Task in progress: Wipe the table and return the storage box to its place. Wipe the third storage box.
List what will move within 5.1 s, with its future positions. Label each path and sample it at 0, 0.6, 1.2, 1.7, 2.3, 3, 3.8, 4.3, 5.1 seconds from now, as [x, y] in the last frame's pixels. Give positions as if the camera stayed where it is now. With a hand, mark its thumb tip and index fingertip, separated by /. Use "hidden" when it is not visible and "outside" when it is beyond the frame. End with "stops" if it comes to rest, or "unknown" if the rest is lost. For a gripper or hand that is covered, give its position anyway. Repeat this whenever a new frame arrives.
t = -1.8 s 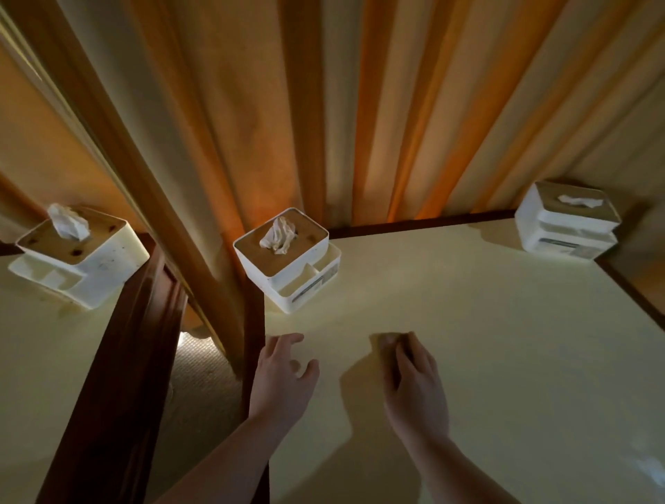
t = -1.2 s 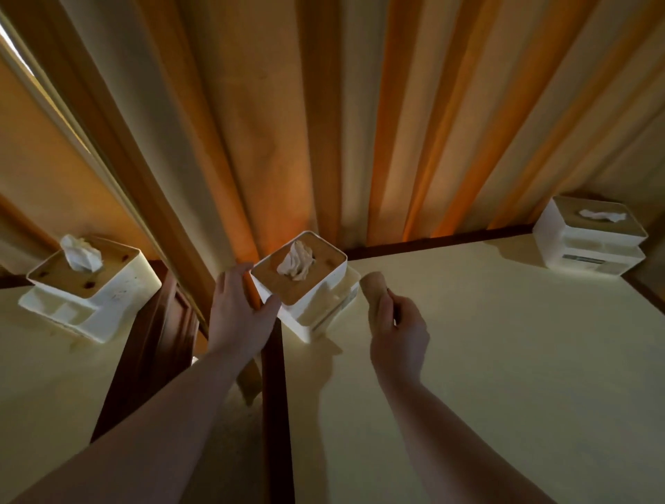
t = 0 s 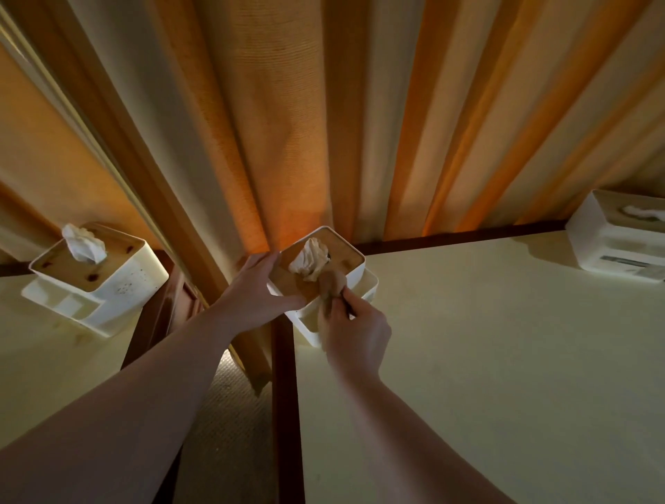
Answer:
stained white tissue storage box with wooden lid: [96, 279] [96, 279] [96, 279] [96, 279] [96, 279] [92, 272] outside outside outside
folded brown cloth: [331, 288] [329, 444] outside outside outside outside outside outside outside
left hand: [306, 298]/[281, 245] [310, 444]/[294, 391] outside outside outside [40, 317]/[40, 261] outside outside outside
right hand: [343, 296]/[337, 289] [341, 428]/[327, 417] outside outside outside/[20, 436] [48, 319]/[110, 276] outside outside outside

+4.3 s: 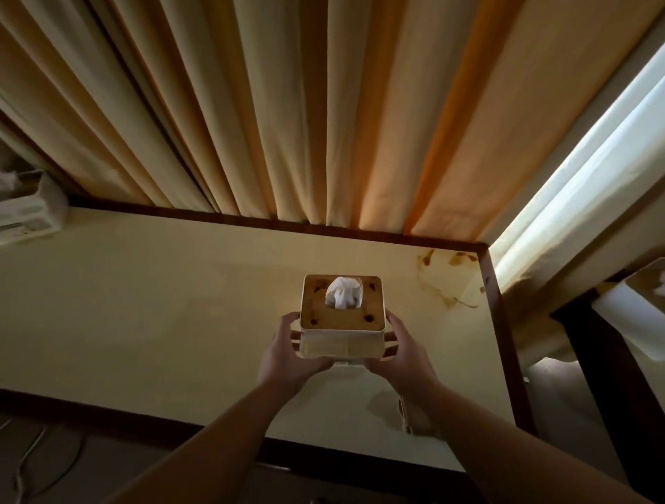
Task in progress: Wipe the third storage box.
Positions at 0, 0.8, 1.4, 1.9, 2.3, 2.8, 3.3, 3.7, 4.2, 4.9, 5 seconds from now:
folded brown cloth: [415, 418] [418, 413] [430, 399] [410, 337] [403, 312] [369, 289] [370, 281] [371, 282] [372, 284] [378, 297] [375, 290]
left hand: [335, 363]/[301, 315] [411, 413]/[397, 386] [419, 392]/[413, 382] [369, 325]/[370, 305] [366, 321]/[370, 280] [367, 333]/[350, 269] [364, 327]/[349, 268] [363, 328]/[348, 268] [365, 328]/[349, 269] [362, 323]/[345, 268] [362, 323]/[344, 266]
right hand: [353, 356]/[382, 308] [432, 414]/[431, 389] [448, 395]/[450, 396] [428, 326]/[427, 304] [414, 301]/[425, 283] [370, 283]/[374, 268] [350, 293]/[366, 270] [351, 295]/[366, 271] [353, 298]/[365, 275] [364, 311]/[370, 290] [365, 297]/[371, 277]

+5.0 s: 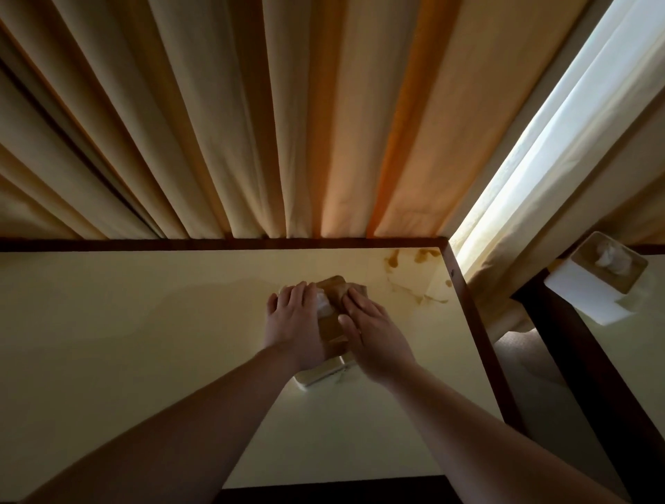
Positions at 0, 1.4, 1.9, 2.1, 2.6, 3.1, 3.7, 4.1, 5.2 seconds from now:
stained white tissue storage box with wooden lid: [323, 329] [336, 332] [338, 332] [337, 332] [339, 331] [339, 331] [340, 332] stops
folded brown cloth: [349, 301] [362, 323] [363, 322] [363, 305] [365, 314] [364, 316] [365, 346] [374, 309] [397, 324]
left hand: [342, 340]/[314, 282] [340, 377]/[332, 280] [342, 377]/[331, 278] [342, 376]/[330, 280] [344, 376]/[331, 279] [345, 376]/[330, 279] [338, 377]/[331, 279] [364, 372]/[327, 282] [360, 308]/[357, 283]
right hand: [342, 314]/[344, 290] [348, 348]/[355, 316] [340, 355]/[349, 318] [338, 338]/[343, 308] [335, 364]/[343, 325] [341, 358]/[346, 320] [351, 387]/[358, 346] [381, 320]/[371, 296] [405, 346]/[407, 319]

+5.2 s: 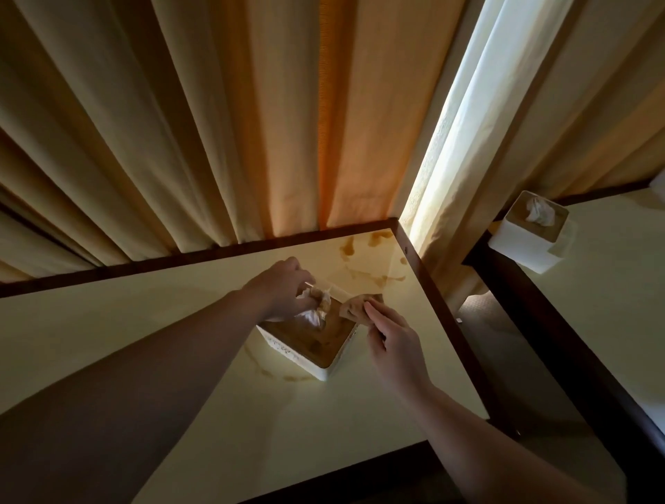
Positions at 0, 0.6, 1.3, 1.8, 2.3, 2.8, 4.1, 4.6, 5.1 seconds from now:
stained white tissue storage box with wooden lid: [309, 330] [306, 336] [308, 336] [310, 334] [314, 337] [319, 339] [325, 338] [330, 339] [331, 335]
folded brown cloth: [357, 309] [338, 298] [336, 310] [347, 330] [352, 324] [375, 302] [392, 326] [393, 337] [375, 317]
left hand: [319, 300]/[314, 277] [309, 314]/[314, 291] [324, 361]/[309, 289] [324, 364]/[309, 292] [331, 365]/[307, 295] [345, 356]/[301, 287] [327, 382]/[335, 276] [334, 384]/[334, 278] [341, 383]/[335, 280]
right hand: [368, 329]/[367, 302] [339, 320]/[333, 288] [317, 342]/[333, 305] [329, 366]/[336, 322] [353, 355]/[339, 320] [388, 314]/[378, 289] [390, 348]/[389, 324] [393, 362]/[386, 333] [385, 323]/[382, 303]

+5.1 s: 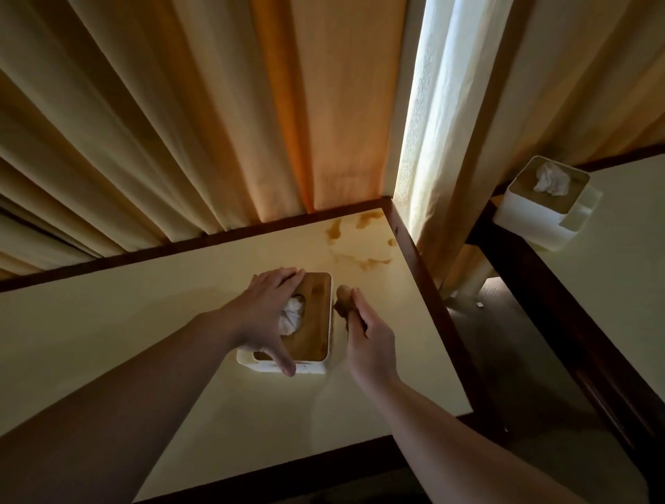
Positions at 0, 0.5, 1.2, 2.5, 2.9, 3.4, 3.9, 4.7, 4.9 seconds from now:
stained white tissue storage box with wooden lid: [293, 322] [293, 323] [299, 322] [313, 330] [321, 320] [322, 319] [325, 317] [335, 315] [335, 318]
folded brown cloth: [345, 302] [336, 309] [340, 330] [364, 325] [368, 328] [366, 329] [372, 314] [390, 318] [393, 316]
left hand: [298, 372]/[301, 264] [300, 370]/[302, 264] [298, 371]/[304, 264] [299, 363]/[328, 260] [324, 352]/[321, 260] [327, 350]/[322, 261] [332, 345]/[330, 258] [358, 325]/[308, 266] [356, 328]/[311, 268]
right hand: [353, 309]/[354, 288] [325, 327]/[341, 292] [335, 358]/[346, 307] [372, 323]/[382, 297] [363, 336]/[375, 305] [346, 333]/[376, 306] [369, 313]/[384, 286] [416, 330]/[397, 297] [418, 326]/[403, 293]

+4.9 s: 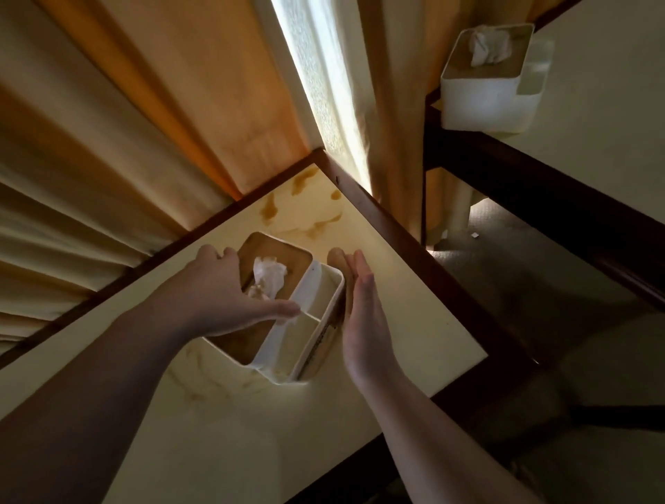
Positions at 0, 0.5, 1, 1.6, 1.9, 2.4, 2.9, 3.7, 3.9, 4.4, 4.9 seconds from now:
stained white tissue storage box with wooden lid: [275, 307] [272, 307] [272, 307] [273, 307] [273, 307] [264, 308] [278, 304] [281, 301] [283, 301] [297, 285] [300, 280]
folded brown cloth: [341, 275] [352, 282] [355, 290] [340, 332] [351, 304] [319, 246] [332, 270] [367, 284] [379, 299] [351, 295] [343, 306]
left hand: [301, 308]/[238, 257] [305, 309]/[254, 284] [304, 309]/[250, 267] [300, 312]/[249, 257] [299, 319]/[248, 247] [301, 323]/[249, 249] [300, 334]/[245, 247] [303, 325]/[271, 221] [300, 351]/[313, 227] [327, 291]/[271, 215] [314, 301]/[276, 218]
right hand: [362, 274]/[352, 244] [335, 307]/[368, 265] [332, 319]/[365, 274] [328, 351]/[370, 314] [346, 315]/[385, 283] [319, 262]/[342, 223] [344, 274]/[358, 237] [376, 299]/[408, 256] [385, 307]/[408, 268] [338, 304]/[361, 273] [291, 345]/[349, 288]

